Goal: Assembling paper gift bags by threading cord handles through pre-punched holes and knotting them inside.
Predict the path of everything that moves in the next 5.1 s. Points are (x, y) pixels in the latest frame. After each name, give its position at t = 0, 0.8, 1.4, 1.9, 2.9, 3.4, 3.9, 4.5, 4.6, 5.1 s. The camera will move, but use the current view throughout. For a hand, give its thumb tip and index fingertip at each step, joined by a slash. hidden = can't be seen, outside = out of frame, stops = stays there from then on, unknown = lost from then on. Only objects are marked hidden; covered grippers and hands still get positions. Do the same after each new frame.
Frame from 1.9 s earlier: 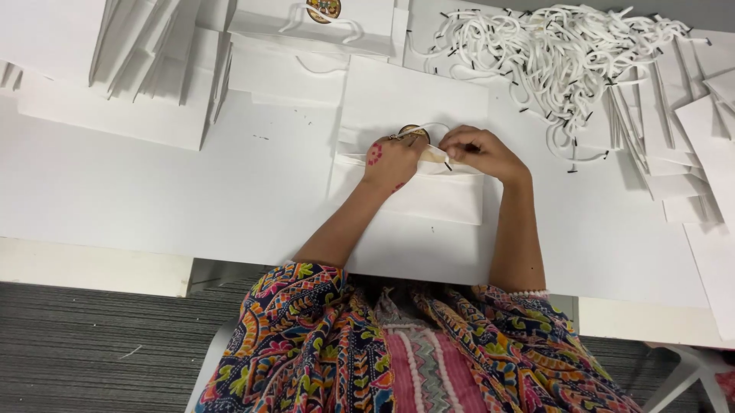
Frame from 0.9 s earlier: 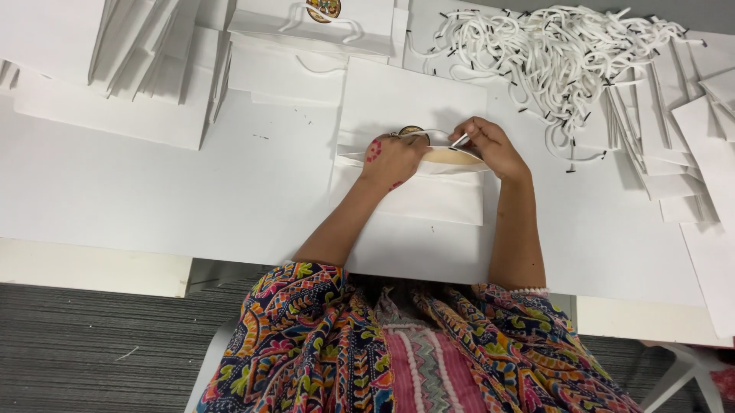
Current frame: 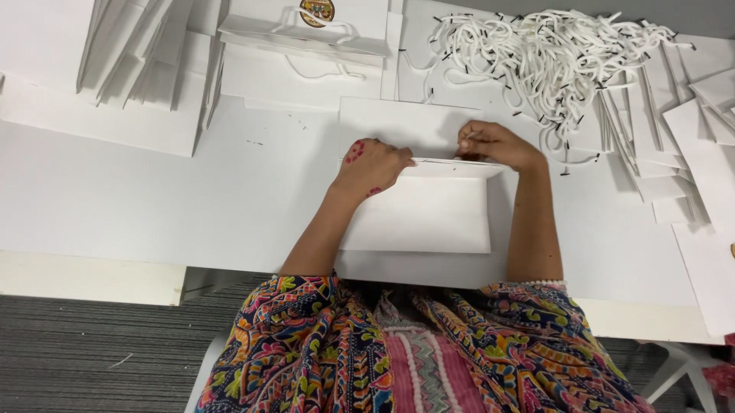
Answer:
white cord handle with black tips: hidden (429, 90) (543, 65) (426, 170) (421, 176) (423, 175) (420, 183) (422, 179) (423, 179) (419, 186)
left hand: (412, 163)/(401, 163) (401, 135)/(388, 136) (400, 132)/(390, 126) (388, 122)/(385, 125) (402, 164)/(384, 134) (400, 163)/(383, 134) (401, 160)/(386, 136) (389, 149)/(389, 139) (389, 147)/(388, 139) (396, 147)/(388, 140)
right hand: (461, 146)/(461, 146) (433, 89)/(433, 86) (560, 38)/(578, 27) (427, 122)/(421, 121) (402, 135)/(402, 130) (402, 141)/(400, 141) (397, 146)/(394, 142) (394, 145)/(397, 134) stops

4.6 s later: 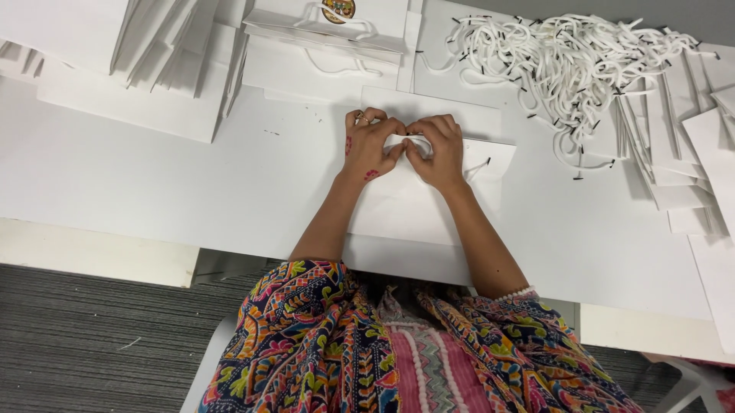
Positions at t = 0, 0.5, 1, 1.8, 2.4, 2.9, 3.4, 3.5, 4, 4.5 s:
white cord handle with black tips: (434, 178) (431, 184) (429, 186) (429, 185) (434, 193) (438, 162) (427, 162) (425, 161) (447, 159) (451, 159)
left hand: (402, 144)/(402, 135) (409, 144)/(401, 137) (406, 148)/(400, 138) (408, 148)/(400, 134) (394, 142)/(399, 131) (395, 139)/(399, 128) (394, 135)/(399, 123) (390, 138)/(399, 125) (440, 144)/(430, 132) (432, 150)/(442, 140)
right hand: (407, 142)/(409, 133) (409, 142)/(412, 136) (407, 141)/(409, 134) (408, 138)/(410, 130) (417, 160)/(425, 157) (462, 127)/(463, 125) (473, 175)/(485, 170) (470, 174)/(483, 170) (470, 172)/(481, 174) (468, 171)/(478, 175)

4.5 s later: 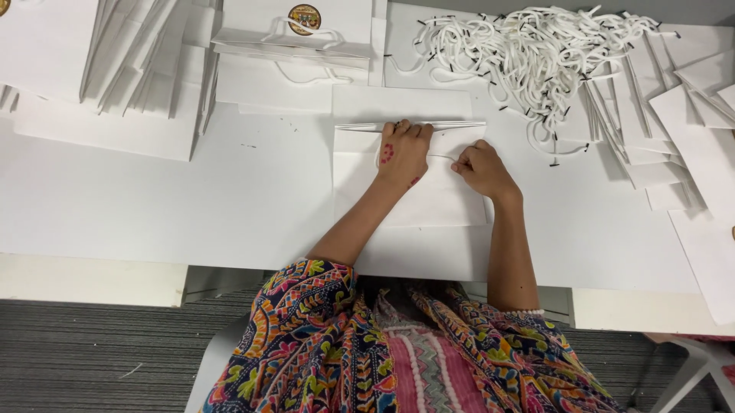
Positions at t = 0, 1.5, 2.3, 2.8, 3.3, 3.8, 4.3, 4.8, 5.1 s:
left hand: (416, 148)/(424, 138) (436, 153)/(428, 130) stops
right hand: (453, 167)/(463, 170) (451, 139)/(453, 136) (451, 143)/(453, 139) (447, 142)/(450, 140) (444, 144)/(455, 138) (446, 146)/(447, 141) (439, 151)/(444, 136) (442, 150)/(454, 149) (451, 161)/(457, 162)

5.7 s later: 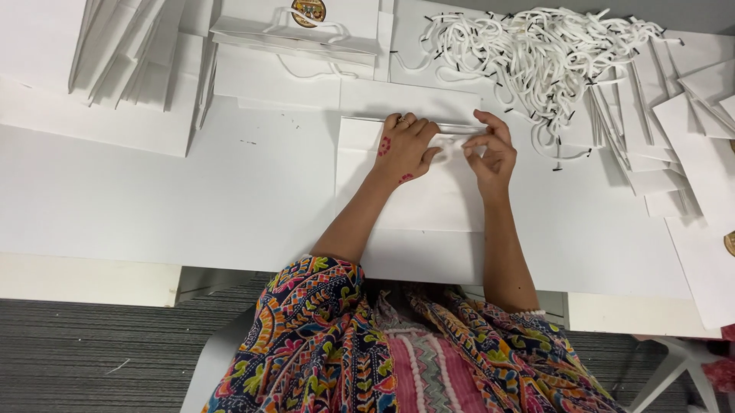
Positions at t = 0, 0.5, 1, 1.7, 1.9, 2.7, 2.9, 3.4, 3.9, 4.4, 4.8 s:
white paper gift bag with round logo: (411, 161) (409, 150) (428, 146) (451, 95) (447, 91) (306, 29) stops
white paper gift bag with round logo: (701, 149) (701, 149) (701, 149) (701, 149) (701, 149) (701, 149) (701, 149) (701, 149) (701, 149) outside outside
left hand: (438, 150)/(433, 136) (445, 137)/(434, 108) (465, 163)/(447, 147) (426, 125)/(421, 125) (421, 122)/(416, 134) (353, 89)/(289, 83) (399, 104)/(391, 62) (395, 116)/(392, 100) (473, 209)/(477, 200) (464, 199)/(466, 191) (467, 198)/(468, 190)
right hand: (464, 151)/(467, 150) (504, 120)/(496, 116) (492, 148)/(486, 142) (505, 131)/(501, 123) (509, 139)/(500, 137) (493, 130)/(490, 122) (493, 129)/(488, 121) (521, 132)/(521, 122) (726, 173)/(700, 167) outside/(731, 176) (703, 137)/(697, 147)

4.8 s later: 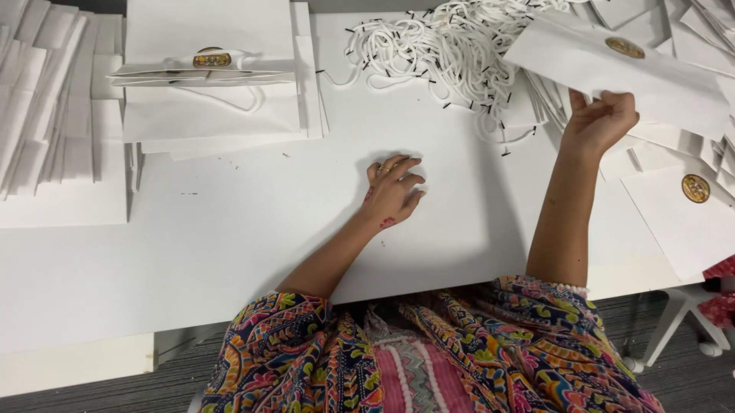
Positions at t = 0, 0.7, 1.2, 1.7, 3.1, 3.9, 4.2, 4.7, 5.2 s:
white paper gift bag with round logo: (620, 78) (407, 130) (386, 184) (388, 178) (374, 181) stops
white cord handle with black tips: hidden hidden hidden hidden (439, 80) (448, 113) (436, 121) stops
left hand: (420, 196)/(419, 188) (337, 127)/(319, 110) (334, 142)/(305, 107) (368, 163)/(349, 136) (350, 145)/(342, 143) (343, 145)/(342, 146) (342, 148)/(343, 147) (334, 152)/(339, 142) (335, 155)/(339, 142)
right hand: (612, 93)/(610, 104) (505, 147)/(475, 129) (436, 167)/(441, 129) (429, 159)/(438, 133) (433, 75)/(432, 73) (451, 65)/(458, 66) (423, 100)/(421, 94) stops

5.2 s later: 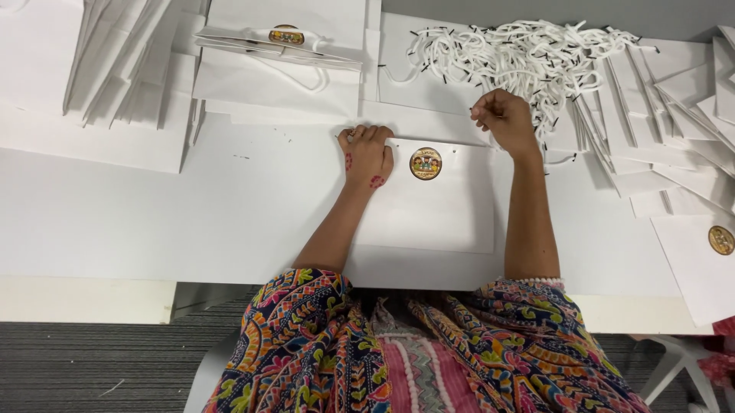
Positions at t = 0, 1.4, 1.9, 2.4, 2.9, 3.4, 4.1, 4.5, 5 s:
white cord handle with black tips: (488, 131) (390, 198) (388, 201) (387, 200) (387, 200) (391, 189) (393, 191) (395, 192) (395, 199)
left hand: (382, 149)/(389, 137) (385, 147)/(391, 138) (384, 148)/(392, 143) (386, 151)/(385, 155) (384, 153)/(384, 154) (383, 151)/(383, 149) (392, 141)/(387, 142) (391, 135)/(388, 138) (404, 137)/(391, 140)
right hand: (478, 108)/(479, 110) (402, 149)/(408, 150) (398, 150)/(404, 149) (398, 155)/(397, 149) (396, 154)/(398, 140) (400, 149)/(420, 140) (402, 155)/(409, 150) (408, 157)/(414, 154) (431, 185)/(454, 181)

